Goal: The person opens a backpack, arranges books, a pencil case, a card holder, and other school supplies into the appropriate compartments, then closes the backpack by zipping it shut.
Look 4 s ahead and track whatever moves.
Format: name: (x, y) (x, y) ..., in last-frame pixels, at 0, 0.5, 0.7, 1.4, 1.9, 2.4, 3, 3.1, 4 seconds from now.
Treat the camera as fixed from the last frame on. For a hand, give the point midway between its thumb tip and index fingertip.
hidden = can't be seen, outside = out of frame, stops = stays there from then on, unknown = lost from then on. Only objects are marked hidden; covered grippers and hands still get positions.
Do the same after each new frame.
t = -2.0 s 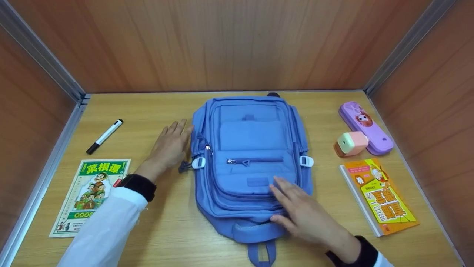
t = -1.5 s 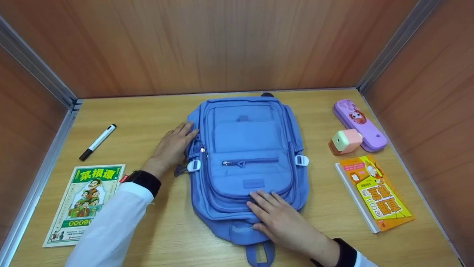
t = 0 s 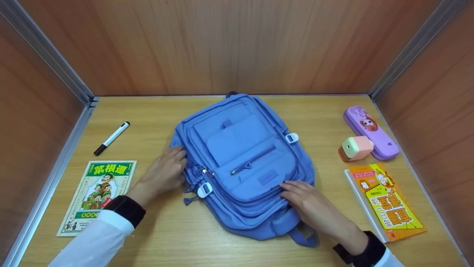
blue backpack: (241, 163) (235, 161) (233, 158) (231, 153) (230, 148) (228, 145) stops
left hand: (180, 167) (176, 183) (177, 188) (188, 192) (191, 192) (193, 192) stops
right hand: (282, 200) (278, 203) (265, 213) (268, 198) (271, 185) (272, 174) (264, 179) (254, 185) (238, 205)

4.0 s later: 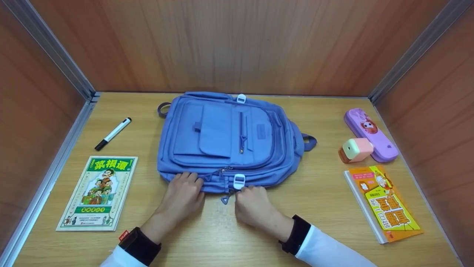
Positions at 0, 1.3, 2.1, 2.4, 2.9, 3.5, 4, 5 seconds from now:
left hand: (197, 188) (188, 185) (176, 177) (174, 174) (180, 170) (260, 187) (248, 192) (226, 200)
right hand: (239, 203) (272, 195) (286, 188) (289, 185) (282, 192) (273, 201) (281, 199) (290, 194)

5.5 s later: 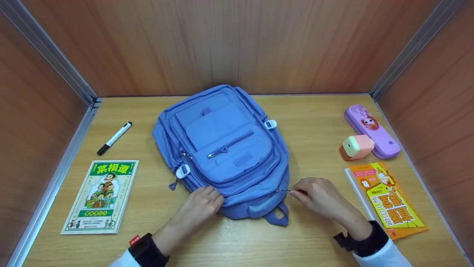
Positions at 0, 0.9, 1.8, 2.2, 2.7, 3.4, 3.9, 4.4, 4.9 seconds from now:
blue backpack: (222, 149) (228, 148) (231, 149) stops
left hand: (212, 199) (192, 187) (245, 191) (237, 193) (235, 193) (234, 194) (234, 195) (233, 195) (231, 185)
right hand: (287, 194) (290, 191) (284, 200) (287, 200) (298, 176) (296, 153) (293, 144) (301, 147) (340, 166)

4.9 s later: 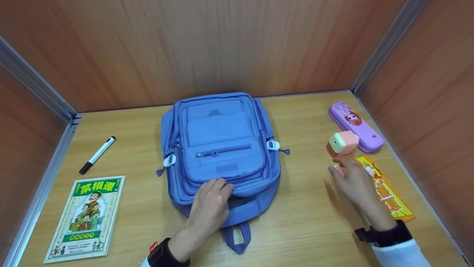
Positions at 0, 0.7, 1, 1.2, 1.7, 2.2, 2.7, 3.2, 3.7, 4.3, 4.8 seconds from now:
orange book: (379, 192) (372, 194) (372, 194) (372, 194) (374, 195) (380, 194) (344, 195) (292, 208) (260, 192) (245, 181) hidden
left hand: (222, 193) (222, 174) (221, 171) (222, 170) (223, 169) (223, 166) (222, 162) (224, 161) (226, 165) (225, 169) (226, 174)
right hand: (328, 164) (388, 194) (387, 200) (388, 202) (394, 198) (404, 196) (361, 192) (305, 193) (272, 174) (254, 162) unknown

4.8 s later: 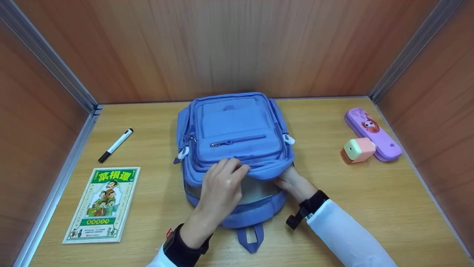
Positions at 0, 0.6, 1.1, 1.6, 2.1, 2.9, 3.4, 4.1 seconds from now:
green and white book: (102, 204) (102, 204) (102, 204) (102, 204) (102, 204) (105, 204) (103, 204) (102, 189)
left hand: (240, 171) (240, 167) (242, 173) (243, 183) (183, 171) (97, 202) (87, 216) (70, 196)

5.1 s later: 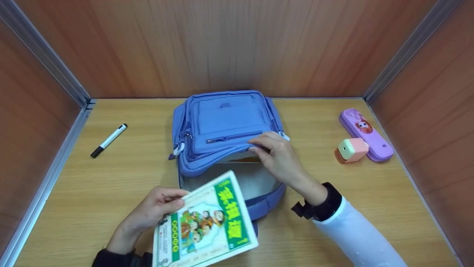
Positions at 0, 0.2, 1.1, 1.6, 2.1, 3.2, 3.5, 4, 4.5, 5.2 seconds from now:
green and white book: (205, 224) (222, 211) (241, 172) (241, 168) hidden hidden hidden hidden hidden hidden
left hand: (186, 197) (198, 193) (219, 175) (225, 165) unknown
right hand: (245, 147) (245, 147) (247, 153) (247, 160) (248, 167) (253, 198) (262, 198) (271, 192) (279, 178) (256, 201)

